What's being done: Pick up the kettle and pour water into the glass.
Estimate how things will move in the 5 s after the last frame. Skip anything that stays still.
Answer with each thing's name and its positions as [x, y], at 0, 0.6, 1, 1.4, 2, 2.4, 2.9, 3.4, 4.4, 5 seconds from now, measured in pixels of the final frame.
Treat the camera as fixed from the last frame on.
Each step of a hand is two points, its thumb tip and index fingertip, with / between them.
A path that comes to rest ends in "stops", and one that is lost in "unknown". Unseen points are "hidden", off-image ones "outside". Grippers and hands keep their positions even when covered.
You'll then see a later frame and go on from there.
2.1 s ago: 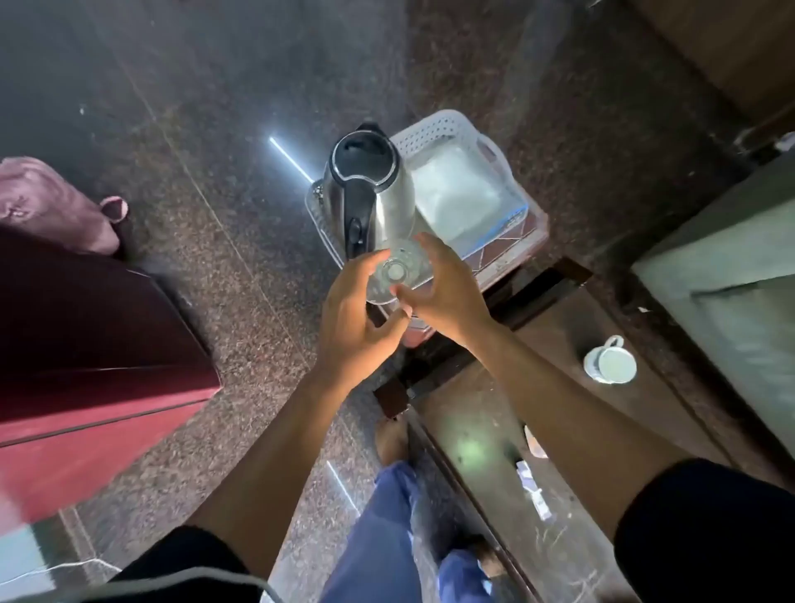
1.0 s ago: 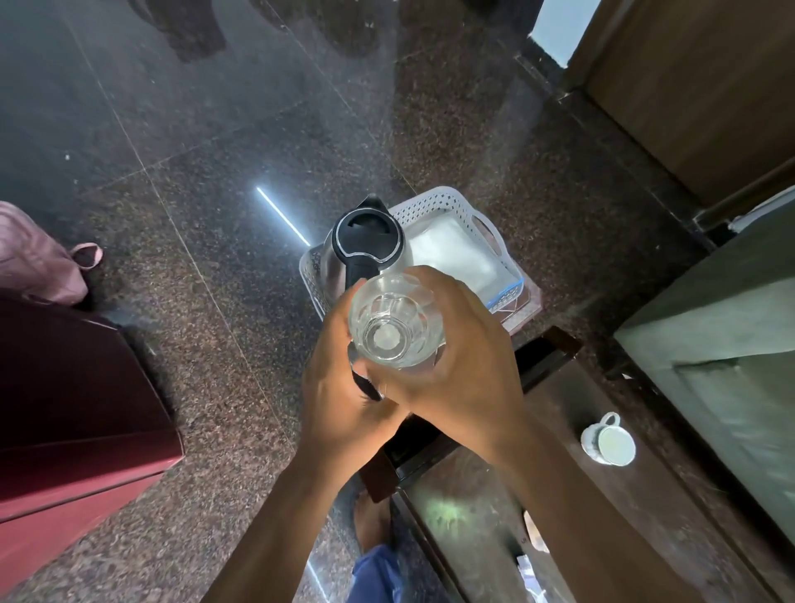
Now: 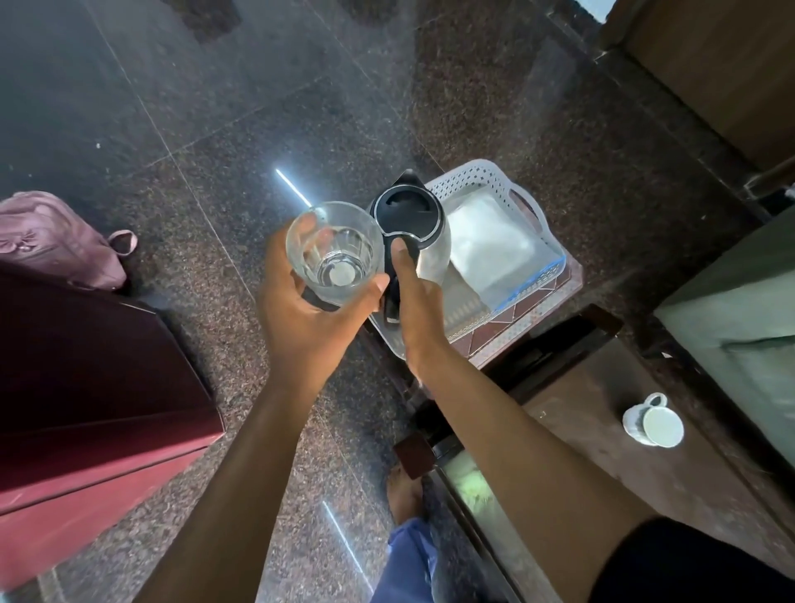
clear drinking glass: [335, 252] [337, 229] [423, 239] outside outside outside outside outside outside outside
steel kettle with black lid and handle: [410, 236] [417, 243] [540, 279] outside outside outside outside outside outside outside
left hand: [378, 274]/[312, 220] [382, 258]/[315, 203] [493, 290]/[406, 215] outside outside outside outside outside outside outside
right hand: [392, 245]/[368, 290] [426, 240]/[417, 305] [616, 303]/[603, 377] outside outside outside outside outside outside outside

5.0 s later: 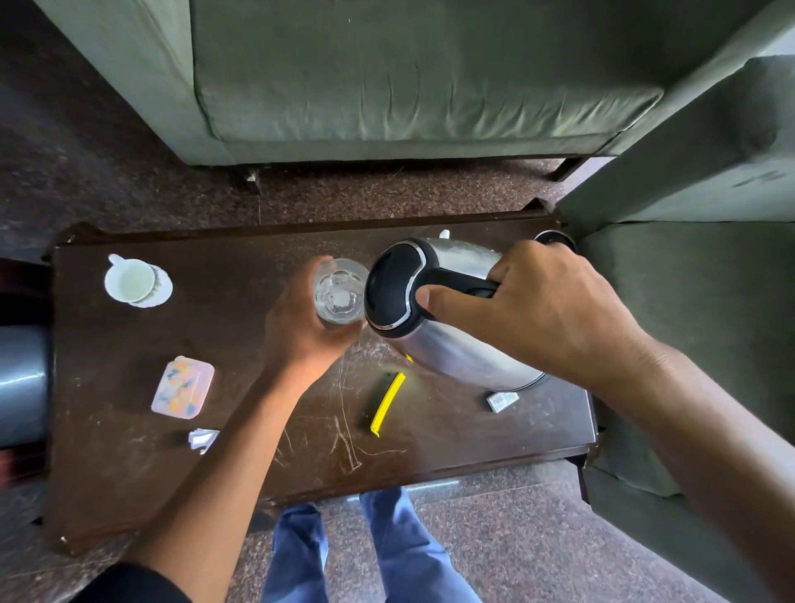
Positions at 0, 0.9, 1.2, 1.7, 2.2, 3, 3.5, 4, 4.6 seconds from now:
clear drinking glass: [340, 292] [346, 294] [348, 294] [348, 294] [354, 289] [350, 285] [331, 269] stops
steel kettle with black lid and handle: [445, 311] [452, 310] [452, 308] [445, 306] [447, 303] [435, 300] [420, 265] [426, 235] [426, 238]
left hand: [367, 316]/[330, 258] [375, 317]/[334, 259] [375, 318]/[337, 261] [375, 317]/[335, 261] [377, 310]/[340, 256] [377, 305]/[339, 254] [358, 289]/[319, 246] stops
right hand: [417, 291]/[525, 318] [423, 296]/[524, 321] [425, 296]/[525, 317] [421, 295]/[520, 315] [424, 290]/[519, 307] [431, 283]/[522, 316] [463, 256]/[500, 327] [478, 243]/[477, 323] [474, 247]/[473, 326]

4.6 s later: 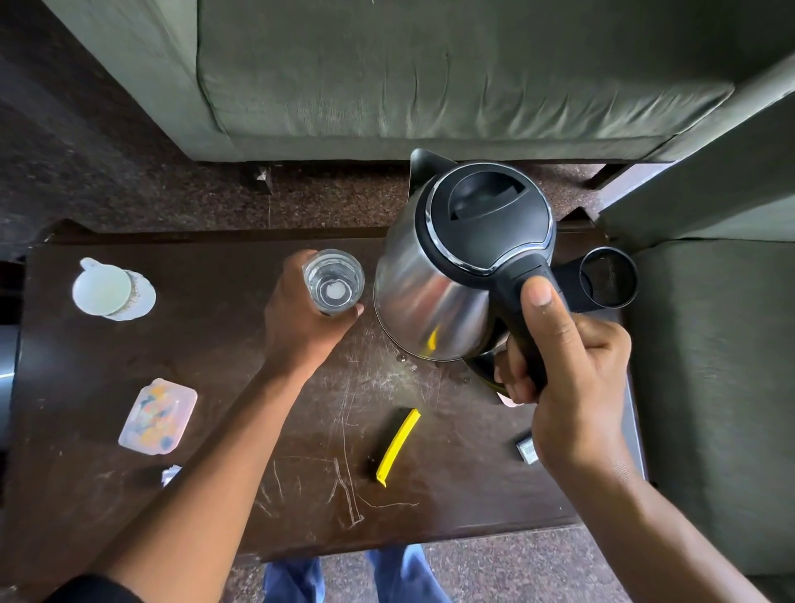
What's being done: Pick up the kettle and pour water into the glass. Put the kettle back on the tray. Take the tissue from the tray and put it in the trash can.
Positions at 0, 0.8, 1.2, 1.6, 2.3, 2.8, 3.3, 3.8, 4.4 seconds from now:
steel kettle with black lid and handle: [465, 261] [407, 235] [197, 243] outside outside outside outside outside outside
left hand: [363, 307]/[318, 257] [289, 298]/[234, 239] outside outside outside outside outside unknown
right hand: [539, 280]/[524, 386] [439, 265]/[467, 389] outside/[132, 454] unknown

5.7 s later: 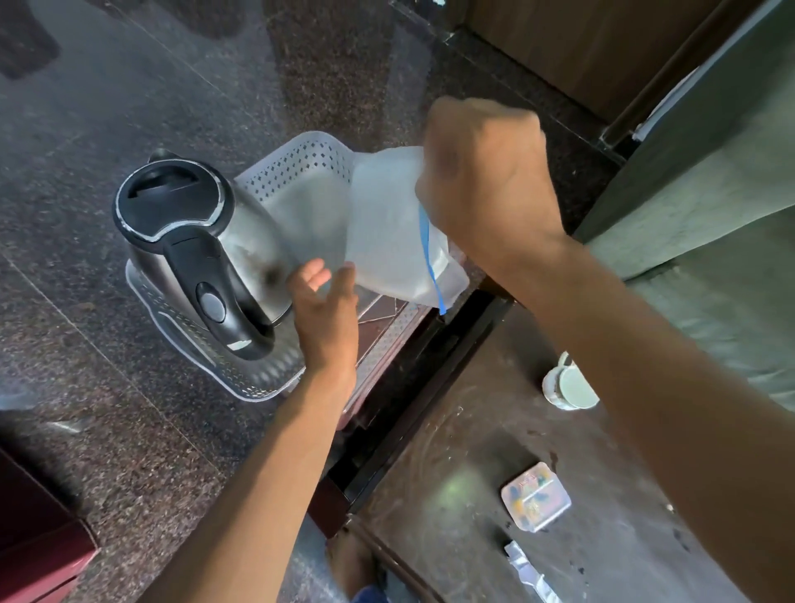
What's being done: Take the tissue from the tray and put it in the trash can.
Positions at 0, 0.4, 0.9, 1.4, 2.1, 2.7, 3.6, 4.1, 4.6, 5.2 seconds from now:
translucent zip bag with blue seal: [397, 226] [480, 274] [690, 419] outside outside outside [775, 538] outside outside outside
stack of white tissues: [390, 226] [485, 277] [722, 444] outside outside outside outside outside outside outside
left hand: [346, 269]/[328, 265] [419, 261]/[430, 250] [630, 409]/[638, 384] [765, 484]/outside outside outside outside outside outside outside
right hand: [455, 166]/[445, 161] [639, 204]/[627, 204] outside outside outside outside outside outside outside outside

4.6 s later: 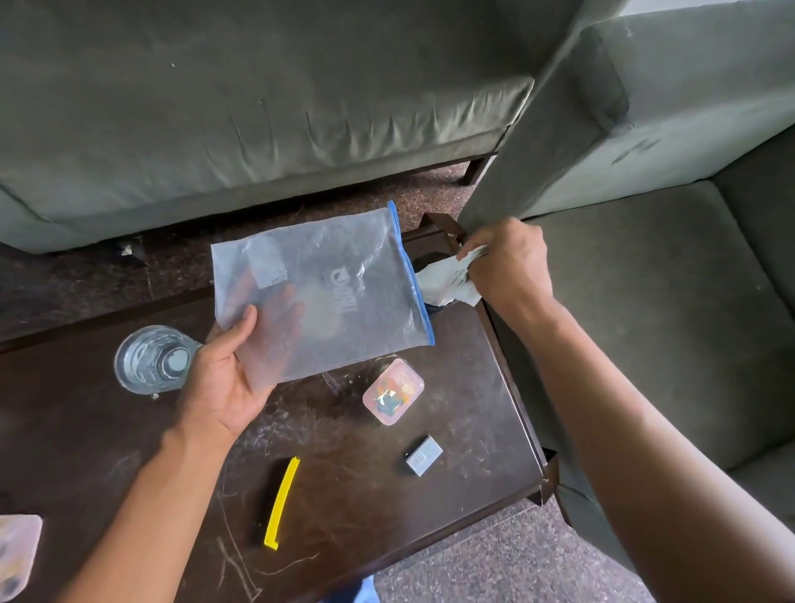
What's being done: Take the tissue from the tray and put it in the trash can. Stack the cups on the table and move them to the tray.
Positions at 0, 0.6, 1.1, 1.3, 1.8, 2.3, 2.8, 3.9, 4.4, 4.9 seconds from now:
translucent zip bag with blue seal: [323, 293] [336, 298] [307, 296] [243, 317] [29, 402] outside outside outside stops
stack of white tissues: [448, 280] [436, 274] [475, 268] stops
left hand: [256, 309]/[267, 283] [268, 307]/[278, 281] [204, 315]/[219, 277] [97, 352]/[115, 321] outside outside unknown
right hand: [495, 267]/[459, 254] [455, 274]/[435, 253] [325, 248]/[334, 248] [231, 311]/[231, 307] outside outside outside outside outside [262, 350]/[289, 286]

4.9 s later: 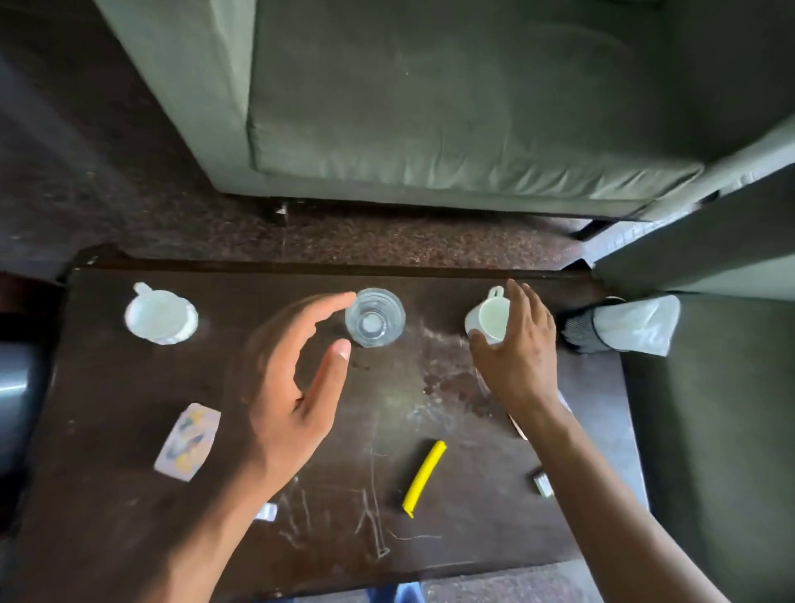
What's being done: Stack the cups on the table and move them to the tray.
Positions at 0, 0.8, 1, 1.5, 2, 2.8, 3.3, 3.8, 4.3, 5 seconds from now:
small white cup: [491, 320] [503, 302] [471, 294] [282, 327] [88, 369] outside outside outside outside outside
small white cup: [160, 317] [160, 317] [160, 317] [160, 317] [160, 317] [149, 315] outside outside outside outside
left hand: [338, 343]/[350, 297] [434, 352]/[427, 293] [429, 349]/[411, 277] [321, 361]/[263, 287] [126, 391]/[55, 339] outside outside outside outside outside
right hand: [475, 339]/[511, 291] [484, 320]/[514, 286] [454, 322]/[483, 266] [244, 374]/[277, 296] [163, 309]/[156, 261] [135, 338]/[149, 291] outside outside outside outside

